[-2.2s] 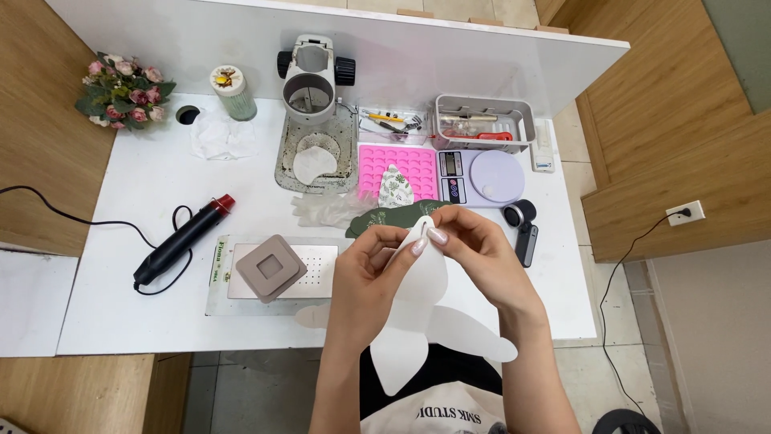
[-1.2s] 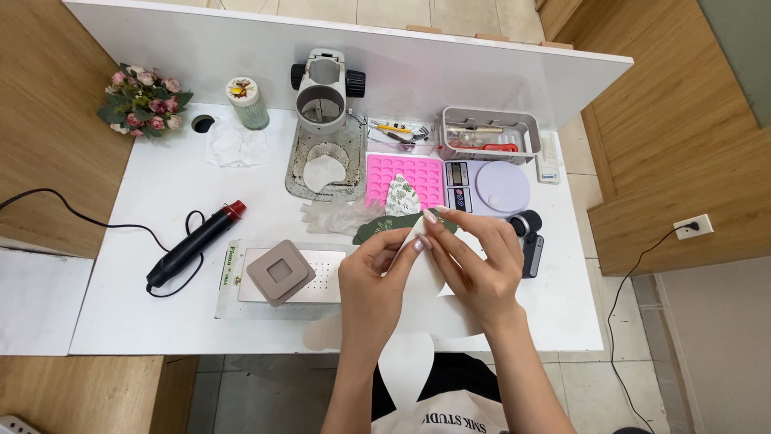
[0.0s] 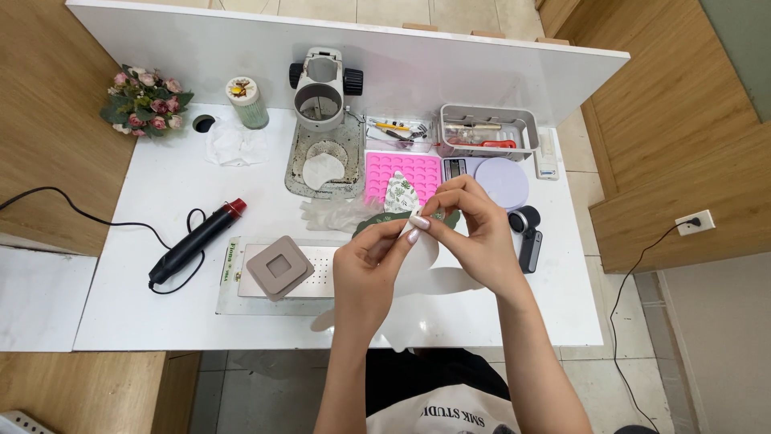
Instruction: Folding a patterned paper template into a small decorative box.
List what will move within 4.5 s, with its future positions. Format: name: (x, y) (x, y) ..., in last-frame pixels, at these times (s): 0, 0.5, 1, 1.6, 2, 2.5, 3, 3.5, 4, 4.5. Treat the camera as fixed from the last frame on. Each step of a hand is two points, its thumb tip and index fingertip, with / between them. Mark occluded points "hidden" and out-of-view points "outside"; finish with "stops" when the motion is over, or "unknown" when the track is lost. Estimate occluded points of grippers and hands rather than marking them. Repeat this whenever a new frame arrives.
four-petal paper box template, white inside and green patterned outside: (413, 271) (418, 306) (398, 308) (341, 317) (279, 290) (269, 298) (264, 295) (243, 206) (337, 142) (458, 285)
thin white paper strip: hidden hidden (403, 222) (379, 150) (282, 163) (247, 131) hidden hidden hidden hidden
left hand: (410, 236)/(414, 223) (400, 231)/(398, 205) (412, 246)/(398, 206) (338, 257)/(313, 213) (236, 257)/(197, 228) (209, 289)/(165, 281) (192, 278)/(139, 287) (163, 217)/(90, 217) (220, 217)/(154, 203) (444, 212)/(422, 197)
right hand: (423, 224)/(427, 213) (426, 227)/(428, 218) (410, 214)/(409, 208) (383, 129)/(382, 124) (296, 158)/(296, 164) (256, 131)/(256, 132) (266, 144)/(262, 139) (297, 107)/(260, 146) (377, 98)/(375, 94) (464, 228)/(458, 221)

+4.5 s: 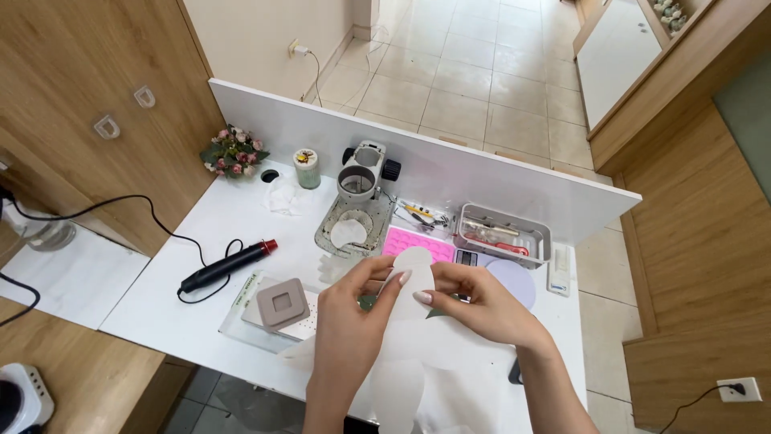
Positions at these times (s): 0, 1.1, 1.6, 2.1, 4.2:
four-petal paper box template, white inside and green patterned outside: (406, 340) (330, 270) (296, 275) (268, 253) (248, 264)
small half-round paper scrap: hidden hidden hidden (306, 203) (312, 244)
left hand: (401, 276)/(391, 263) (312, 234)/(310, 221) (287, 240)/(282, 219) (234, 230)/(227, 221) (201, 231)/(193, 223)
right hand: (422, 296)/(422, 290) (328, 215)/(328, 206) (281, 220)/(281, 214) (310, 204)/(308, 200) (315, 244)/(317, 242)

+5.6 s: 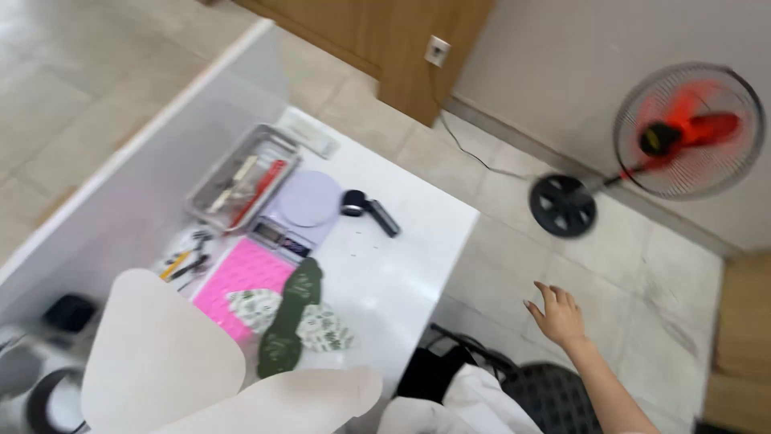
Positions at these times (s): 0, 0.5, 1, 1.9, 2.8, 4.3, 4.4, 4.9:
four-petal paper box template, white inside and green patterned outside: hidden hidden (327, 334) outside outside outside outside outside
black chair with diamond-patterned cushions: (548, 400) (561, 427) (548, 345) hidden hidden hidden hidden hidden
right hand: (520, 300)/(528, 284) (536, 376)/(553, 385) (504, 289)/(520, 287) (273, 309)/(229, 272) outside outside outside outside

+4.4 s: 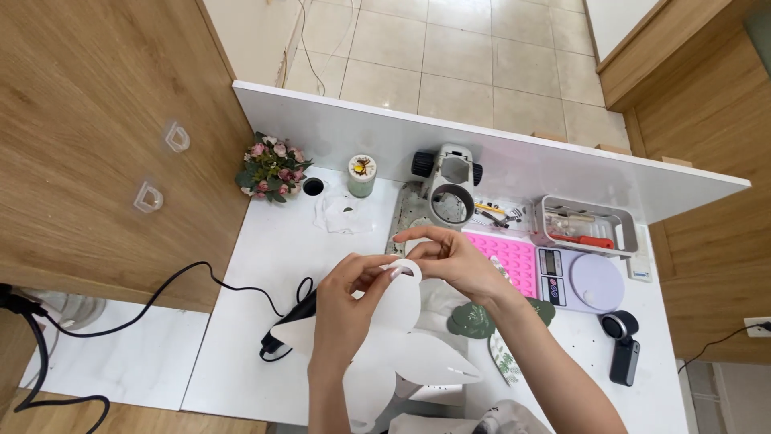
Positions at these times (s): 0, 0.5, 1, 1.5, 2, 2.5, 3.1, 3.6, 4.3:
four-petal paper box template, white inside and green patterned outside: (383, 345) (323, 304) (339, 286) (397, 280) (485, 254) (591, 367) (620, 405) (614, 429) (557, 428)
small half-round paper scrap: hidden (359, 214) (338, 211) stops
left hand: (393, 272)/(395, 260) (281, 250)/(282, 245) (266, 252)/(265, 249) (316, 271)/(300, 262) (436, 268)/(417, 244) (594, 325)/(589, 275) (638, 355)/(638, 301) (632, 371)/(623, 316) (578, 363)/(561, 300)
right hand: (408, 264)/(396, 247) (364, 212)/(361, 211) (382, 207)/(367, 213) (453, 232)/(445, 224) (567, 280)/(561, 264) (615, 310)/(619, 269) (643, 334)/(645, 306) (642, 344)/(640, 314) (564, 322)/(557, 290)

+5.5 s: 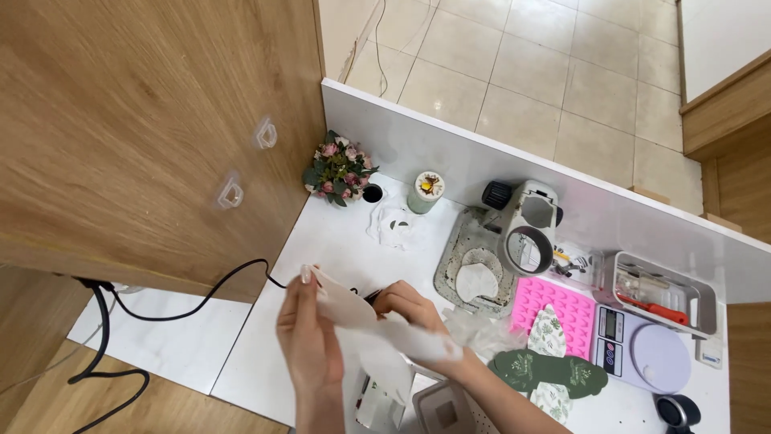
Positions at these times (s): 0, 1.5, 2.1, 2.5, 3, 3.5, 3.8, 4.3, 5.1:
four-petal paper box template, white inside and green patterned outside: (373, 332) (541, 333) (639, 424) outside outside outside (625, 391) (531, 344) outside
left hand: (308, 280)/(321, 272) (582, 361)/(537, 284) (660, 400)/(659, 372) (699, 419)/(673, 418) outside outside (579, 336)/(561, 292) (445, 339)/(403, 315) (618, 390)/(562, 390)
right hand: (378, 322)/(377, 312) (577, 302)/(588, 266) (674, 409)/(693, 368) (702, 433)/(724, 406) outside outside/(716, 431) outside/(723, 277) (688, 371)/(644, 328) (627, 386)/(643, 352)

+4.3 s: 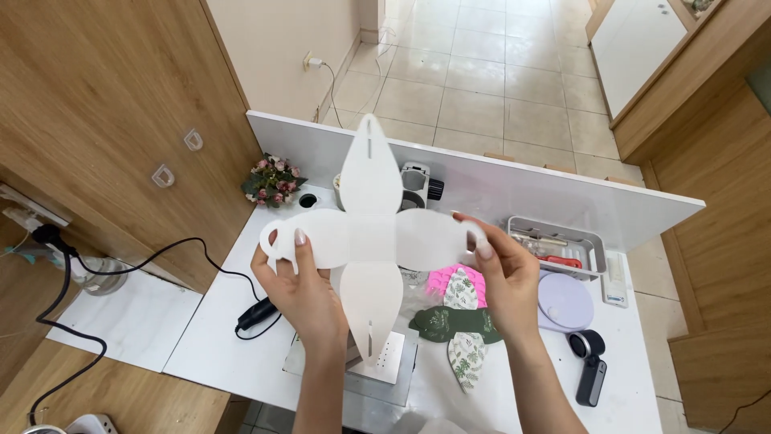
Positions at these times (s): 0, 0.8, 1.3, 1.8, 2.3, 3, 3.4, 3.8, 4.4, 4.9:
four-petal paper box template, white inside and green patterned outside: (371, 237) (396, 309) (404, 303) (402, 293) (395, 239) (429, 240) (456, 268) (502, 292) (557, 344) (555, 352)
left hand: (302, 236)/(278, 230) (420, 249)/(390, 263) (424, 245)/(415, 255) (424, 250)/(401, 268) (331, 182)/(330, 156) (404, 240)/(366, 187) (480, 275)/(470, 237) (540, 306)/(497, 239) (598, 354)/(544, 285) (600, 366)/(539, 294)
right hand: (482, 239)/(462, 221) (430, 249)/(418, 207) (432, 248)/(412, 219) (428, 261)/(408, 227) (510, 283)/(468, 213) (509, 255)/(511, 233) (537, 283)/(528, 262) (575, 310)/(575, 289) (637, 355)/(637, 341) (632, 360)/(631, 346)

